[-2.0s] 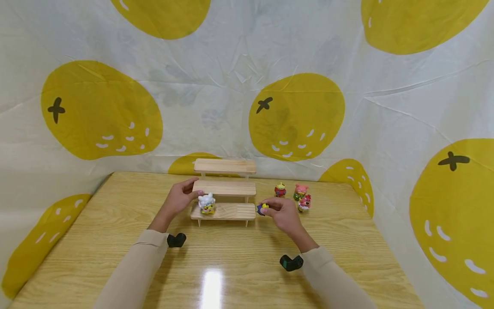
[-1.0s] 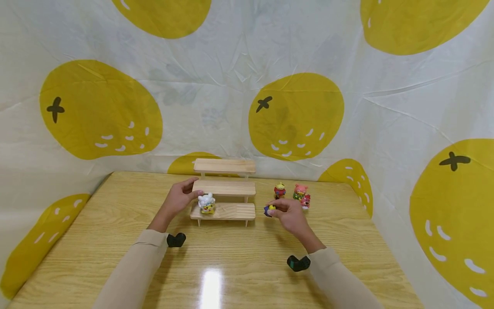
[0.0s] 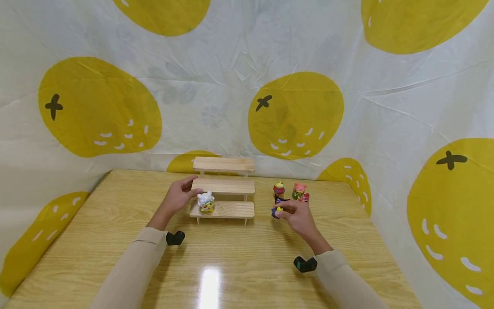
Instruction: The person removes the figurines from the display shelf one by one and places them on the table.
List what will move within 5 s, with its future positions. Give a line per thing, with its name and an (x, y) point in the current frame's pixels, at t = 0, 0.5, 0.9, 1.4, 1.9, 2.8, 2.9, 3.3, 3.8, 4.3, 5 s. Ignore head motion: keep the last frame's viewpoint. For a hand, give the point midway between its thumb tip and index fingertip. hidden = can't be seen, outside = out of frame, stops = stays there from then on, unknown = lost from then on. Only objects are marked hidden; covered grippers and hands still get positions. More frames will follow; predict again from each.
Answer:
blue and yellow figurine: (277, 212) (280, 212) (284, 212) (288, 213) (291, 213) (296, 215) (296, 215) (298, 215) (300, 214) stops
right hand: (280, 211) (284, 211) (287, 211) (291, 211) (295, 212) (300, 212) (300, 212) (302, 213) (304, 212) stops

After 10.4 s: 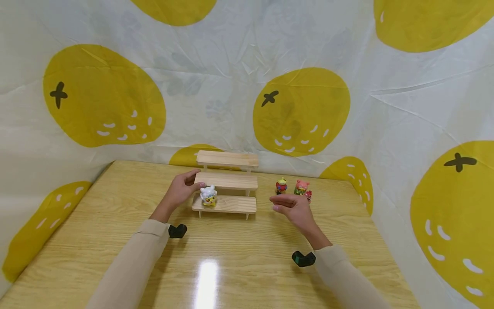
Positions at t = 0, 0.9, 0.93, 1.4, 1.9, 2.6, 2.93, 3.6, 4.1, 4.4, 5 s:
white and yellow figurine: (208, 196) (208, 196) (208, 196) (208, 196) (208, 196) (208, 194) (209, 195) (217, 196) (223, 196) (229, 196) (236, 196)
right hand: (276, 203) (250, 202) (249, 201) (234, 198) (219, 195) (209, 193) (210, 195) (216, 198) (223, 198) (229, 198) (238, 198)

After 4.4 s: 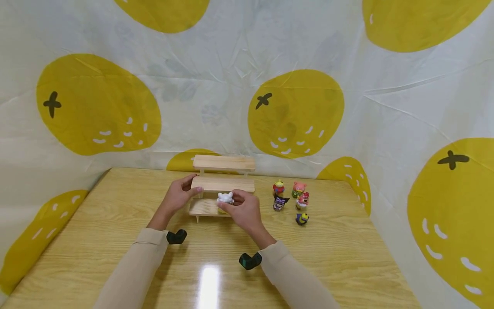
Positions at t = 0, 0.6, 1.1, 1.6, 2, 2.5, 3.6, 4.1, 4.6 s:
white and yellow figurine: (225, 200) (233, 200) (240, 200) (243, 200) (247, 201) (253, 200) (264, 201) (269, 202) (274, 201)
right hand: (225, 202) (234, 202) (240, 201) (245, 200) (248, 200) (255, 201) (267, 202) (271, 203) (276, 202)

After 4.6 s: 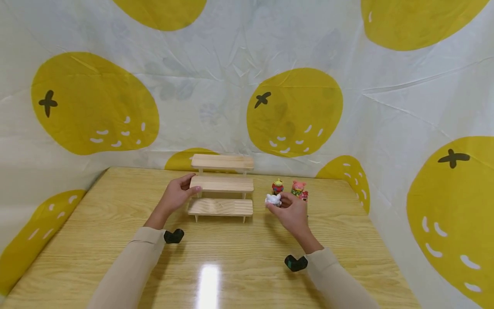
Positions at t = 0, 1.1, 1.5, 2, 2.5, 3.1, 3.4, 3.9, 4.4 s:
white and yellow figurine: (273, 201) (281, 199) (283, 197) (283, 199) (283, 200) (282, 202) stops
right hand: (275, 202) (285, 199) (286, 198) (286, 199) (286, 201) (285, 202) stops

